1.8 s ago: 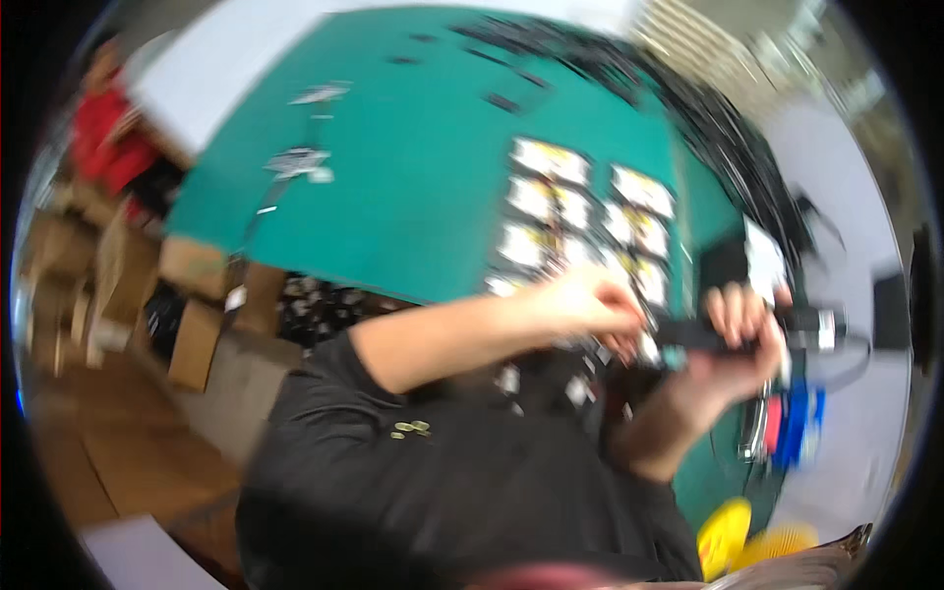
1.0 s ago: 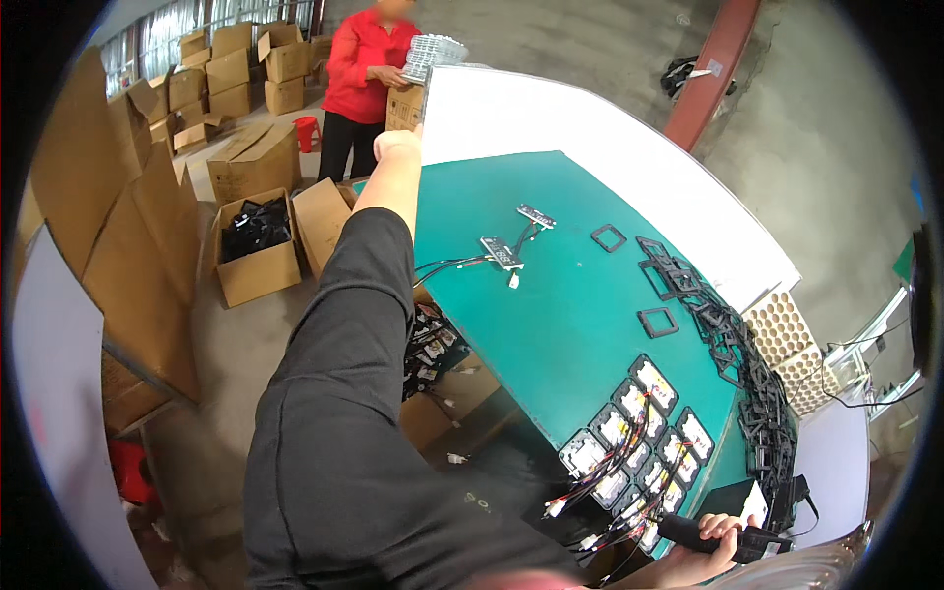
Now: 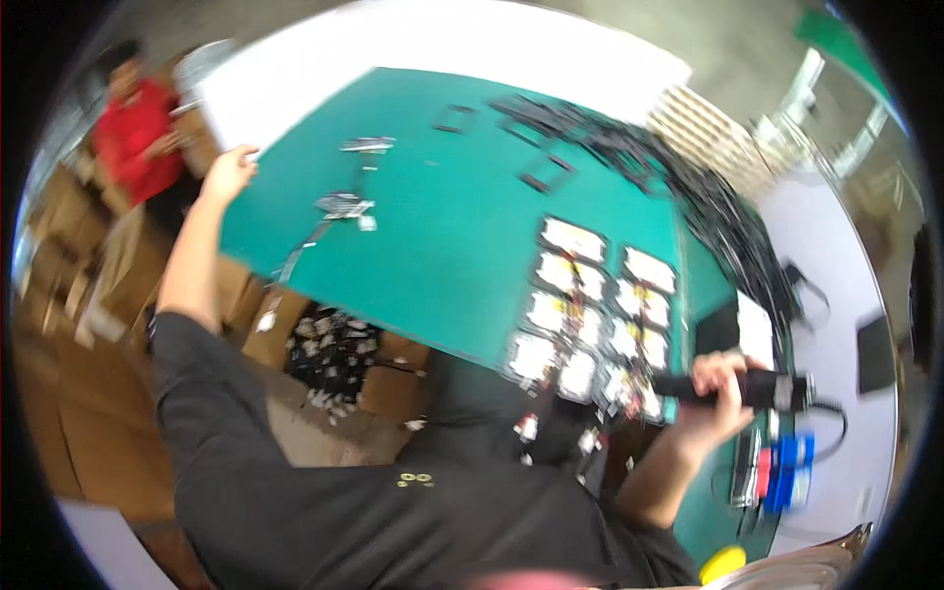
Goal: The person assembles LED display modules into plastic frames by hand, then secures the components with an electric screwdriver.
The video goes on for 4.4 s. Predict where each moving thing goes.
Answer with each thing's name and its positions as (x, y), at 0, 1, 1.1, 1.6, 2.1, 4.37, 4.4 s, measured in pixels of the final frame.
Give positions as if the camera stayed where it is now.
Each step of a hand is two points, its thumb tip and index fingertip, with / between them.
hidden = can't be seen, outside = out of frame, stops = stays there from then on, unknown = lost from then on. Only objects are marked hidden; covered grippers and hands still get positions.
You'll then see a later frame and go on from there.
black electric screwdriver: (737, 388) (647, 212) (645, 214) (640, 213) (634, 187) (800, 370) (802, 375)
left hand: (253, 164)/(257, 151) (579, 217)/(582, 222) (578, 216)/(581, 221) (583, 218)/(584, 223) (583, 215)/(584, 227) (584, 237)/(586, 230) (582, 237)/(584, 229)
right hand: (728, 370)/(752, 347) (625, 206)/(638, 202) (622, 206)/(635, 202) (620, 207)/(632, 200) (619, 170)/(633, 163) (796, 347)/(807, 345) (796, 353)/(808, 352)

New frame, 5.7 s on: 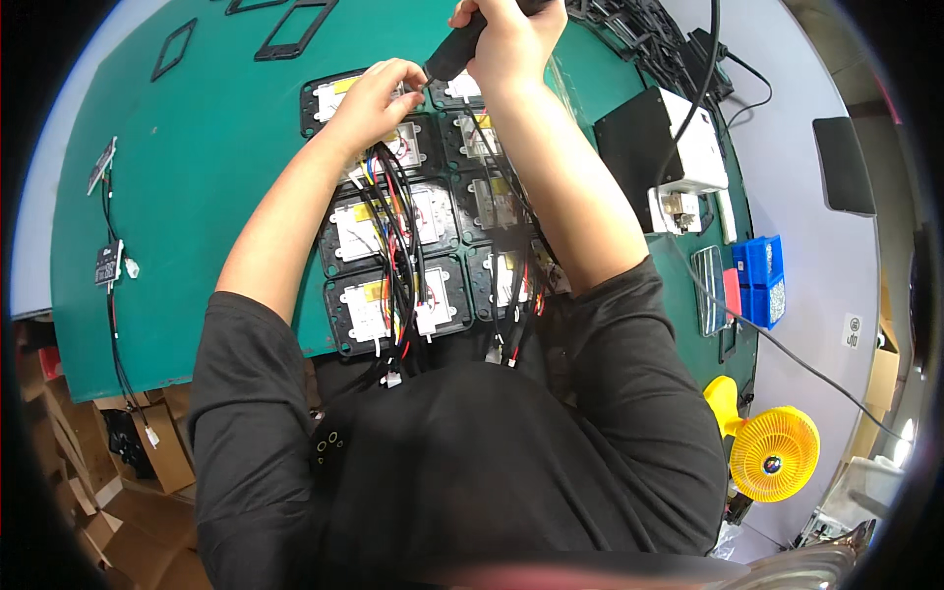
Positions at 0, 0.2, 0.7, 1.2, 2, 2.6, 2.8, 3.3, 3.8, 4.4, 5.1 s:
black electric screwdriver: (475, 32) (460, 27) (460, 28) (486, 20) (509, 17) (576, 293) (529, 406) (528, 490) (525, 557) (519, 543) (521, 526)
left hand: (418, 98)/(418, 81) (414, 91)/(410, 82) (421, 97)/(426, 85) (422, 110)/(430, 89) (460, 103)/(458, 93) (291, 433)/(257, 442) outside outside (69, 435)/(48, 419) unknown
right hand: outside outside outside (457, 7)/(479, 2) (488, 9)/outside (685, 290)/(664, 260) (591, 432)/(579, 405) (435, 588)/(437, 552) (488, 565)/(502, 532) (473, 552)/(486, 516) (477, 535)/(490, 495)

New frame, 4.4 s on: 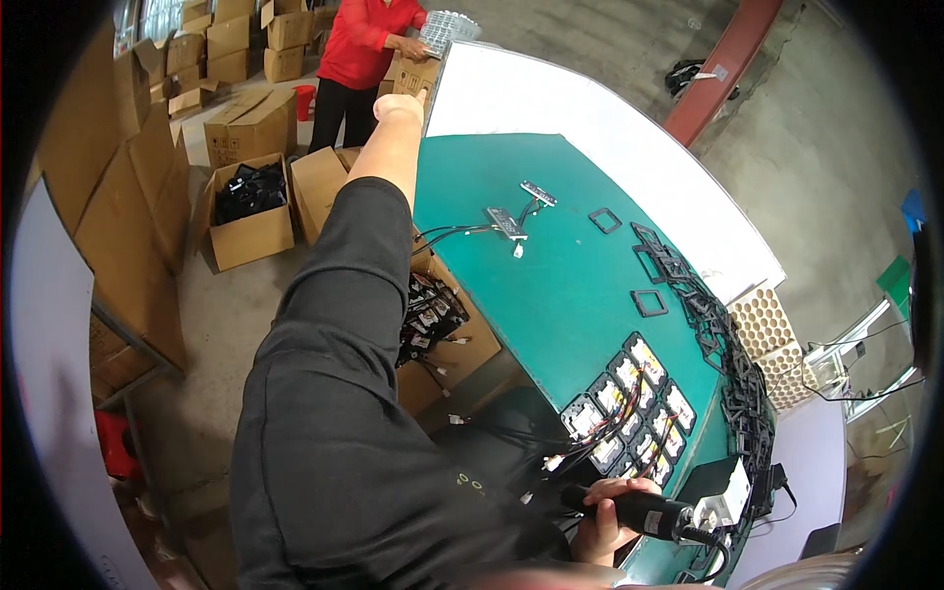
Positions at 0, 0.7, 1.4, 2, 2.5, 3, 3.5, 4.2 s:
black electric screwdriver: (631, 510) (633, 508) (631, 504) (628, 500) (621, 479) (623, 474) stops
left hand: (404, 117)/(421, 89) (421, 115)/(431, 93) (414, 110)/(425, 82) (416, 85)/(415, 57) (364, 105)/(382, 77) (397, 107)/(412, 78) (411, 101)/(422, 72) (412, 112)/(421, 81)
right hand: (605, 501)/(638, 480) (609, 498)/(640, 478) (604, 493)/(635, 473) (605, 491)/(635, 474) (586, 474)/(621, 455) (592, 469)/(622, 448) (587, 466)/(618, 447) (585, 469)/(613, 451)

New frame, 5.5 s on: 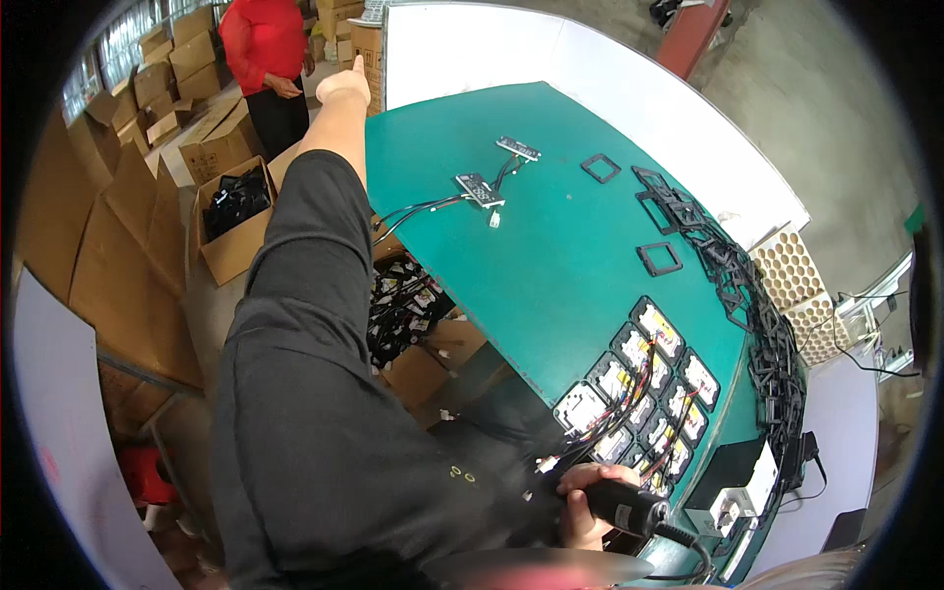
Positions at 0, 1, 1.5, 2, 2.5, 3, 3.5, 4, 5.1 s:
black electric screwdriver: (608, 500) (579, 541) (581, 547) (581, 547) (582, 549) (592, 539) (555, 521) (556, 516) (563, 525)
left hand: (351, 91)/(357, 57) (346, 96)/(351, 60) (345, 100)/(350, 64) (347, 106)/(355, 66) (406, 120)/(409, 83) (341, 200)/(339, 175) (222, 272)/(215, 250) (226, 265)/(220, 247) (301, 390)/(289, 380)
right hand: (569, 490)/(608, 470) (551, 518)/(580, 515) (547, 523)/(580, 517) (554, 519)/(582, 515) (554, 520)/(583, 515) (563, 520)/(596, 509) (524, 504)/(547, 487) (528, 500)/(550, 480) (529, 509)/(554, 491)

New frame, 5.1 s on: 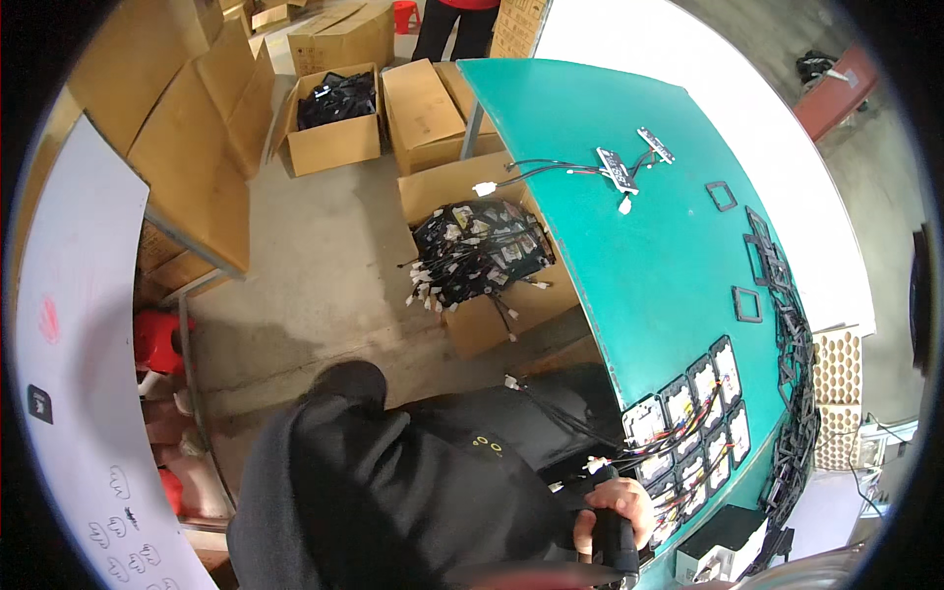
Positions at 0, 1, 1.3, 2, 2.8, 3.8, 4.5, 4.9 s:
black electric screwdriver: (614, 534) outside outside outside outside (657, 558) outside outside
bunch of framed LED modules with cables: (693, 478) (693, 478) (693, 478) (693, 478) (693, 478) (692, 484) (757, 456) (720, 214)
left hand: (358, 302)/(348, 288) (482, 359)/(478, 351) (505, 348)/(504, 347) (578, 416)/(596, 396) (621, 515)/(617, 510) (653, 515)/(643, 530) (810, 492)/(805, 491) (736, 246)/(699, 264)
right hand: (582, 507)/(624, 499) outside outside outside outside (647, 554)/(662, 541) outside (688, 585)/(708, 578)

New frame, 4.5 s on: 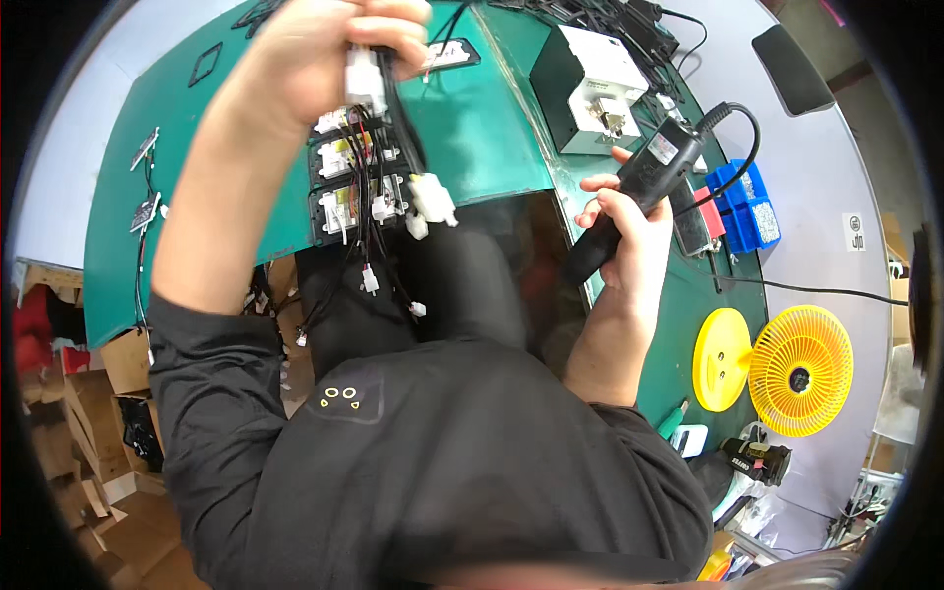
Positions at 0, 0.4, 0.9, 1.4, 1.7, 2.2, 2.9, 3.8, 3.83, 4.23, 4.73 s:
black electric screwdriver: (637, 192) (603, 180) (594, 150) (602, 158) (600, 144) (663, 121) (670, 83) (678, 150) (679, 154) (700, 174) (578, 132)
bunch of framed LED modules with cables: (376, 66) (78, 253) (212, 395) (221, 346) hidden hidden hidden hidden hidden hidden hidden
framed LED module with cables: (447, 55) (447, 55) (447, 55) (447, 55) (447, 55) (447, 55) (252, 1) (191, 350) (189, 345) hidden hidden
left hand: outside (57, 328)/(72, 375) (211, 417)/(220, 430) (205, 358)/(207, 373) (277, 372)/(281, 380) (402, 98)/(400, 88) (190, 72)/(187, 51) (183, 375)/(180, 365) (180, 372)/(177, 359) (250, 362)/(248, 361) (325, 265)/(312, 201)
right hand: (604, 189)/(619, 151) (580, 169)/(593, 128) (566, 134)/(584, 88) (572, 139)/(594, 95) (565, 129)/(594, 93) (634, 95)/(664, 74) (658, 66)/(674, 68) (703, 128)/(722, 96) (703, 131)/(722, 99) (711, 155)/(731, 121) (555, 101)/(585, 63)

